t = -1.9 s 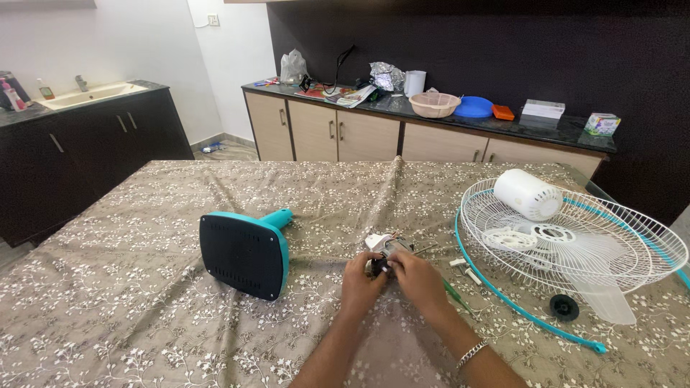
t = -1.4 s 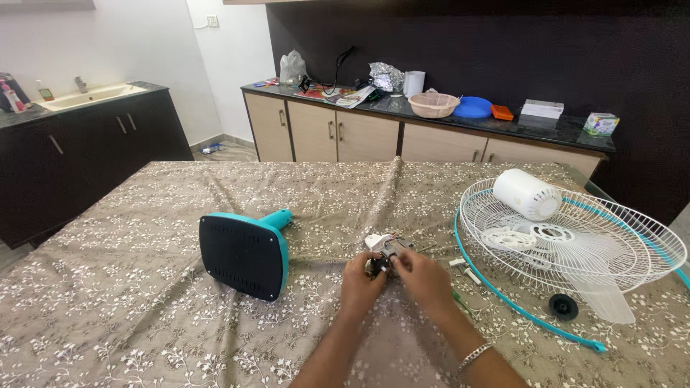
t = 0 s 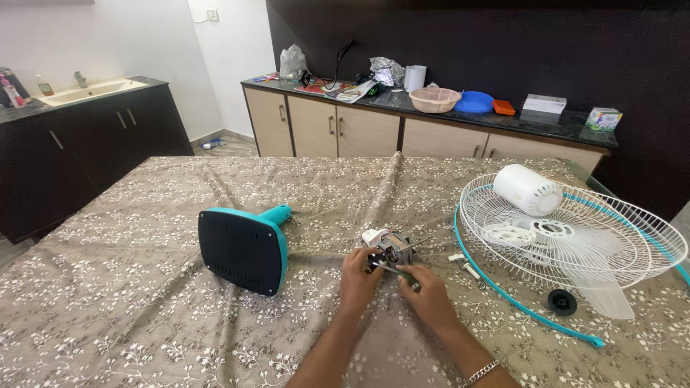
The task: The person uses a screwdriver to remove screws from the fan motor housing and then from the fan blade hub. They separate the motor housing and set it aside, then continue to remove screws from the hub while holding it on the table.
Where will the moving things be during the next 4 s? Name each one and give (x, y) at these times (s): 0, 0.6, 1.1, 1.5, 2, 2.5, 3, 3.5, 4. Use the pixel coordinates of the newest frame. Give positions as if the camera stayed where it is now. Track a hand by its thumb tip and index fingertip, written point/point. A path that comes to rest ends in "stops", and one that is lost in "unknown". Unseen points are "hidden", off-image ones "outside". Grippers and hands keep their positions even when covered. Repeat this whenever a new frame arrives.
right hand: (399, 281)/(398, 268) (404, 275)/(406, 265) (402, 276)/(404, 267) (402, 275)/(403, 268) (401, 278)/(406, 269) (402, 278)/(408, 274) (404, 276)/(410, 267) (403, 274)/(413, 279) (405, 273)/(412, 273)

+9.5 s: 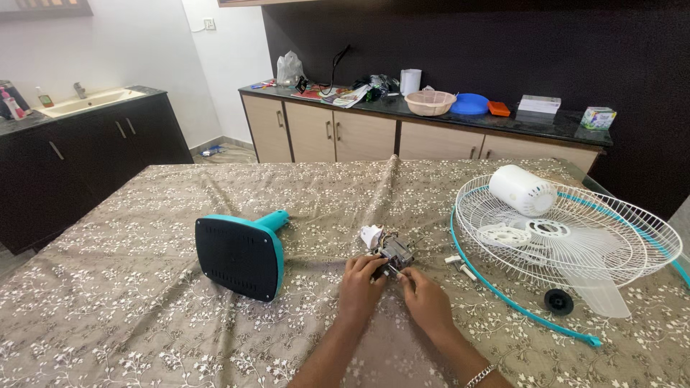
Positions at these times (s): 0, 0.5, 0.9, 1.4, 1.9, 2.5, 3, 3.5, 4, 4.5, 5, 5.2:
green-handled screwdriver: (403, 276) (400, 276) (404, 282) (459, 270) (459, 270) (430, 275) (423, 281) (417, 280) (407, 286) (403, 279) stops
left hand: (384, 276)/(383, 261) (382, 278)/(383, 260) (384, 278)/(381, 263) (375, 273)/(373, 248) (370, 260)/(368, 249) (371, 258)/(370, 253) (372, 258)/(370, 249) (372, 266)/(371, 253) (382, 286)/(380, 255) (393, 286)/(385, 256) (392, 285)/(388, 258) (390, 289)/(391, 259)
right hand: (402, 278)/(403, 275) (400, 273)/(394, 279) (401, 275)/(398, 287) (448, 272)/(458, 266) (453, 277)/(459, 272) (429, 283)/(425, 273) (417, 287)/(414, 275) (414, 287)/(415, 280) (396, 294)/(396, 289) (395, 284)/(392, 275) stops

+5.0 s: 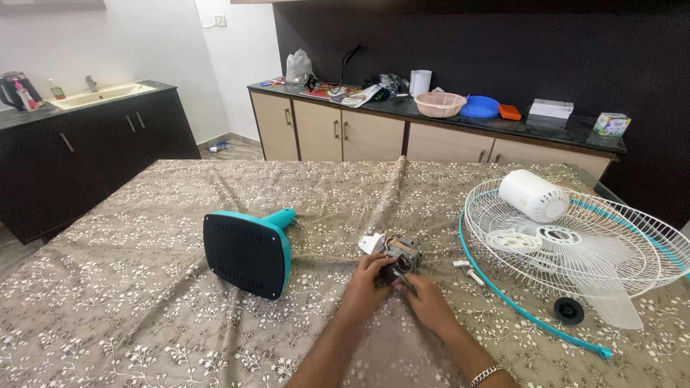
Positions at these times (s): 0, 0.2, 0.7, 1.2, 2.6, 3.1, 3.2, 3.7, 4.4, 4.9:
left hand: (397, 288)/(394, 261) (395, 292)/(398, 262) (393, 289)/(395, 256) (396, 288)/(395, 257) (385, 281)/(379, 255) (386, 284)/(387, 260) stops

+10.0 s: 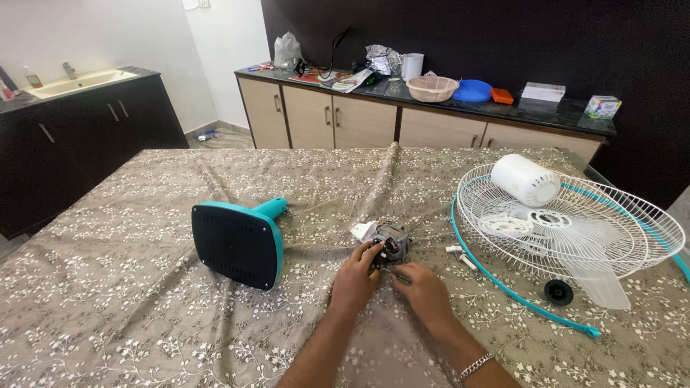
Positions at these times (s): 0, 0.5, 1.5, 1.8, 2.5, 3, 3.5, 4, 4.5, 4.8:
metal fan motor with white bracket: (386, 244) (388, 244) (386, 244) (384, 244) (386, 244) (387, 250) (392, 249) (395, 243) (405, 238) (402, 240)
green-handled screwdriver: (399, 276) (397, 274) (395, 271) (394, 270) (399, 274) (422, 271) (447, 268) (447, 268) hidden hidden
left hand: (379, 273)/(379, 243) (383, 274)/(383, 246) (380, 274)/(382, 245) (379, 275)/(381, 246) (381, 275)/(380, 244) (386, 280)/(381, 258) (381, 280)/(382, 255) (357, 253)/(339, 232) (369, 256)/(362, 232) (367, 251)/(353, 231)
right hand: (393, 279)/(395, 270) (393, 277)/(400, 276) (396, 277)/(398, 269) (395, 277)/(397, 270) (390, 275)/(395, 278) (437, 259)/(435, 253) (397, 280)/(410, 245) (407, 269)/(411, 246) (419, 264)/(428, 242) (413, 267)/(426, 249)

